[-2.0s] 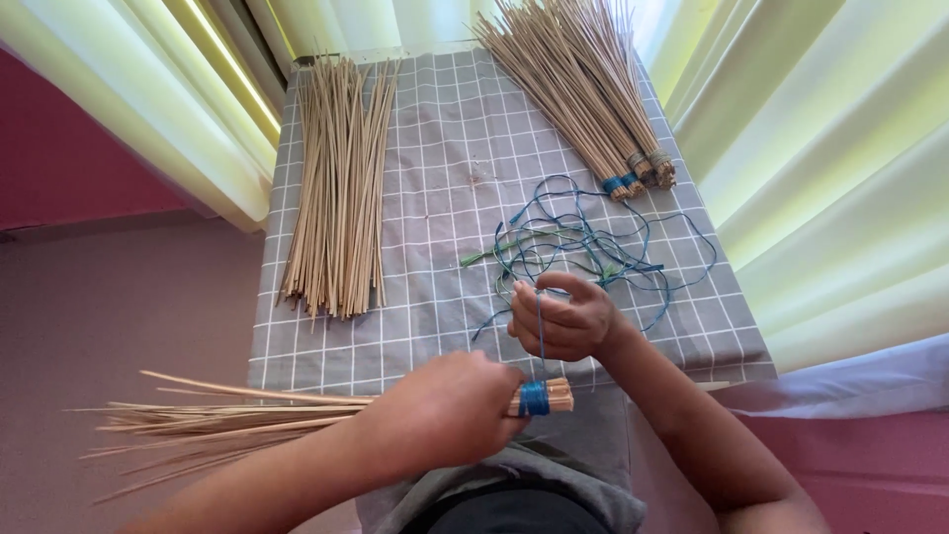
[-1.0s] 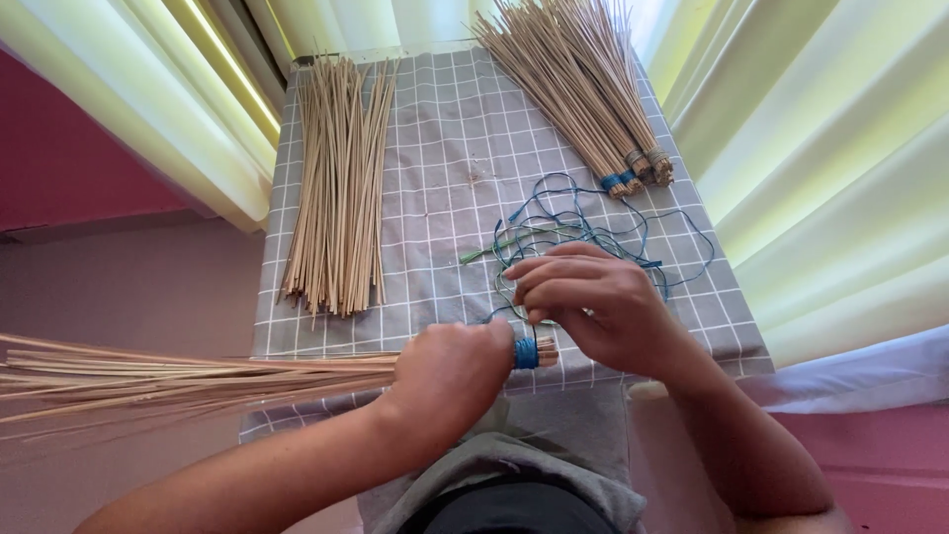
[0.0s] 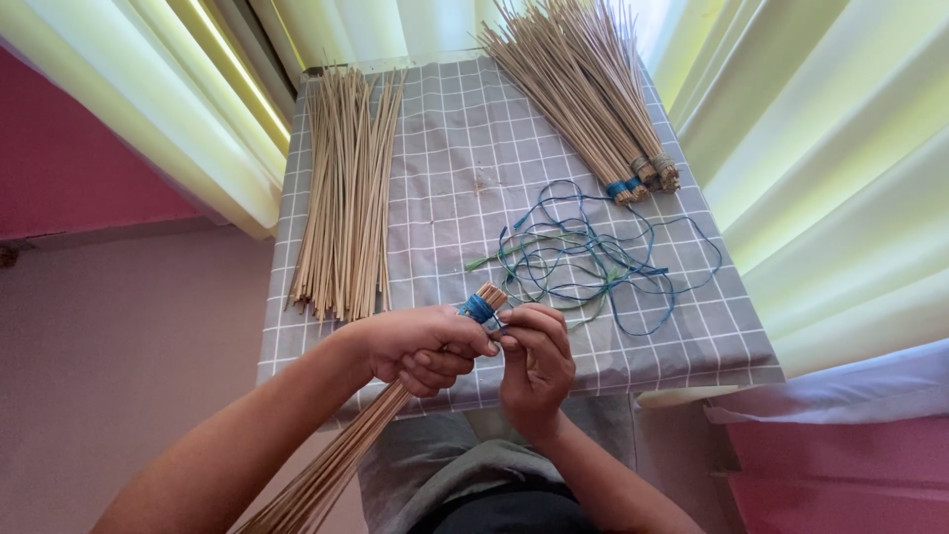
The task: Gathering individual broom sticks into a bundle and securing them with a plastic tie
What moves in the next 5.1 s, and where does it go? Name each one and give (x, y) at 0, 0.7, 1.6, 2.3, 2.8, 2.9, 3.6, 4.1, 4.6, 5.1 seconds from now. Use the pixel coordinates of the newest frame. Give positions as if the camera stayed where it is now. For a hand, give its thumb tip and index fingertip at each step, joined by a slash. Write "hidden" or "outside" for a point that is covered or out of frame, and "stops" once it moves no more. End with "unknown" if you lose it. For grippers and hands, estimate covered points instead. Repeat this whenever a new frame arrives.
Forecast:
bundle of broom sticks: (356, 435) (371, 445) (367, 449) (347, 435) (338, 421) (338, 419) (347, 395) (348, 386) (253, 394) (282, 363)
blue plastic tie: (479, 309) (481, 310) (477, 310) (491, 336) (488, 358) (489, 358) (485, 346) (485, 341) (506, 320) (508, 312)
left hand: (489, 349)/(448, 340) (495, 353)/(442, 351) (490, 353)/(452, 344) (507, 388)/(460, 378) (503, 400)/(468, 393) (499, 403)/(468, 393) (489, 399)/(461, 382) (501, 388)/(468, 378) (477, 297)/(486, 293) (500, 313)/(499, 306)
right hand: (507, 332)/(495, 331) (504, 335)/(498, 326) (501, 323)/(501, 313) (503, 346)/(504, 343) (496, 358)/(497, 362) (496, 356)/(497, 359) (495, 342)/(492, 343) (492, 330)/(490, 331) (513, 303)/(510, 301) (511, 294)/(508, 292)

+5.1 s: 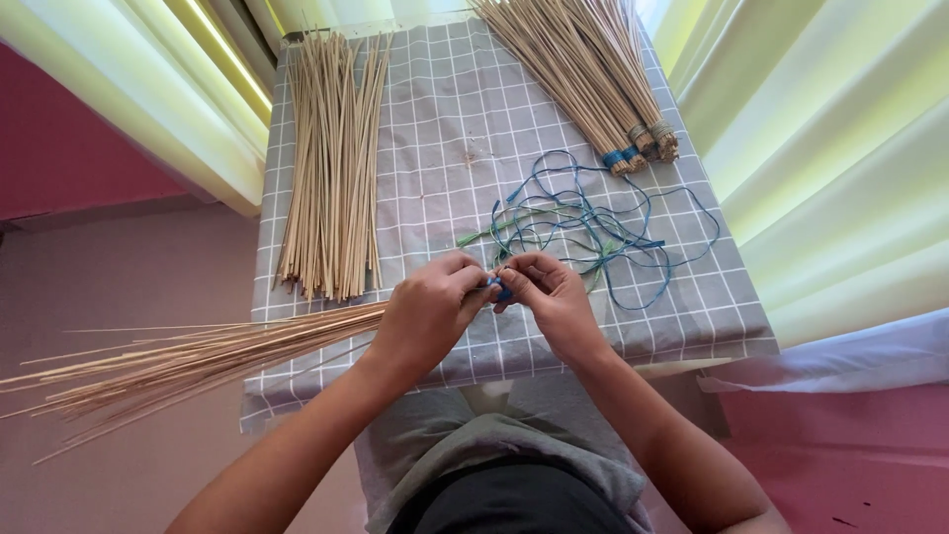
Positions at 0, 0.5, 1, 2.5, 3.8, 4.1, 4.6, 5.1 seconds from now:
bundle of broom sticks: (267, 346) (275, 338) (291, 337) (312, 329) (328, 319) (330, 319) (330, 316) (321, 318)
right hand: (503, 271)/(500, 268) (509, 262)/(507, 263) (505, 254)/(503, 258) (502, 265)/(503, 264) (504, 261)/(505, 257) (501, 263)/(502, 254) (435, 201)/(436, 196) (331, 211)/(276, 221)

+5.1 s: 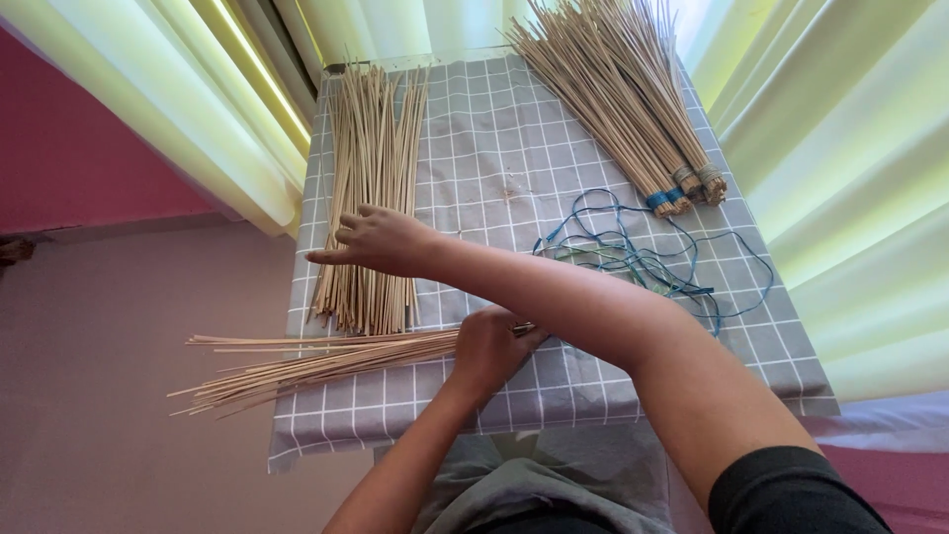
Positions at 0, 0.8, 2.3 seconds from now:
bundle of broom sticks: (359, 356) (368, 354) (374, 404)
left hand: (544, 325)/(540, 326) (552, 330)/(554, 322) (559, 329)/(562, 321)
right hand: (371, 244)/(318, 253) (431, 208)/(421, 199) (591, 329)/(588, 319)

